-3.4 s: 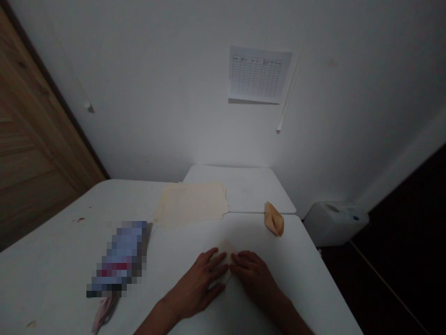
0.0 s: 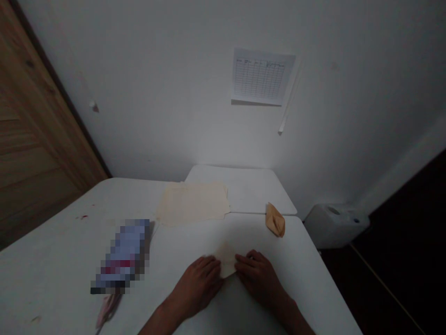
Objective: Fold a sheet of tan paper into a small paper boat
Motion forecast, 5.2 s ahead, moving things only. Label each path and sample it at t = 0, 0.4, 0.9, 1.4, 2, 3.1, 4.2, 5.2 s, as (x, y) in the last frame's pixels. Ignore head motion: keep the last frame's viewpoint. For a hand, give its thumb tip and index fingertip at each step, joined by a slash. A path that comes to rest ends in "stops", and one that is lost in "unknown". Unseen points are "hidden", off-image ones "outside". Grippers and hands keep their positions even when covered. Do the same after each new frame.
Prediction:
left hand: (220, 278)/(223, 272) (210, 274)/(216, 268) (208, 274)/(215, 272) (208, 274)/(212, 274) (213, 266)/(212, 271) (219, 274)/(227, 269) (210, 266)/(209, 273) (211, 263)/(207, 270)
right hand: (239, 271)/(234, 271) (245, 267)/(240, 271) (247, 268)/(243, 274) (246, 269)/(242, 270) (244, 265)/(241, 263) (239, 268)/(236, 274) (243, 263)/(241, 258) (242, 261)/(239, 261)

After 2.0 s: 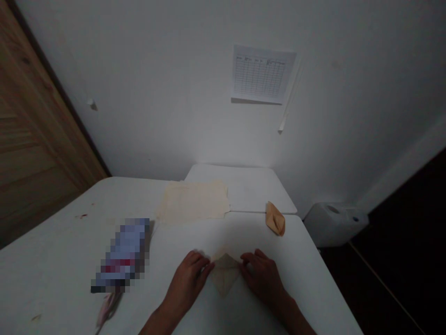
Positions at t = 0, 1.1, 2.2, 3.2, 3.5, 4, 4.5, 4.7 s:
left hand: (213, 264)/(212, 270) (219, 273)/(227, 268) (210, 264)/(209, 272) (211, 262)/(207, 269) (211, 261)/(208, 270) (209, 261)/(210, 265) (200, 280)/(209, 274) (199, 279)/(208, 272)
right hand: (244, 264)/(241, 262) (239, 267)/(236, 272) (243, 262)/(241, 257) (242, 259)/(239, 259) (235, 268)/(230, 268) (231, 271)/(224, 266) stops

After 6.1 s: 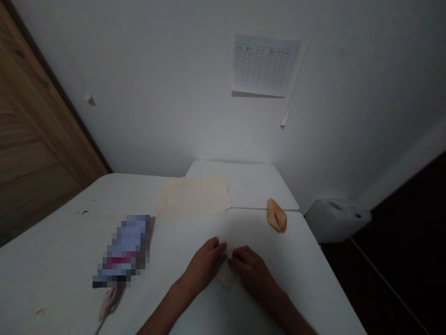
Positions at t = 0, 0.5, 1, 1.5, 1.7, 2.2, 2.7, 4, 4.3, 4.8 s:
small folded pale tan paper: (226, 265) (228, 264) (229, 263) (227, 261) (226, 261) (227, 261) (228, 258) (231, 256) stops
left hand: (223, 256)/(228, 248) (223, 257)/(226, 245) (224, 256)/(227, 244) (221, 253)/(224, 241) (211, 253)/(214, 242) (225, 249)/(230, 250) (227, 244)/(233, 245) (229, 249)/(231, 247) (229, 247)/(230, 249) (226, 246)/(231, 249)
right hand: (234, 264)/(228, 264) (251, 263)/(241, 260) (249, 260)/(243, 257) (235, 259)/(235, 260) (235, 258)/(234, 260) (235, 257)/(233, 260) (235, 249)/(234, 253) (250, 266)/(244, 255) (244, 261)/(237, 251) (251, 259)/(245, 253)

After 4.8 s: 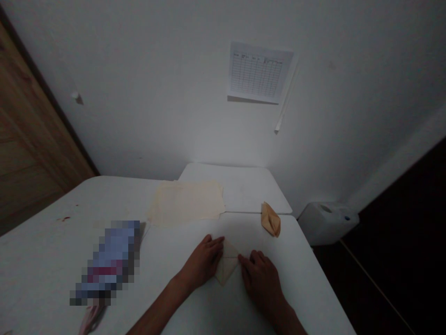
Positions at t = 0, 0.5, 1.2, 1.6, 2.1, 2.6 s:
left hand: (220, 252)/(225, 255) (209, 260)/(228, 248) (208, 252)/(211, 249) (211, 254)/(214, 253) stops
right hand: (245, 265)/(239, 258) (231, 252)/(225, 246) (233, 253)/(228, 244) (233, 252)/(234, 251) (237, 254)/(236, 252) (236, 250)/(234, 251)

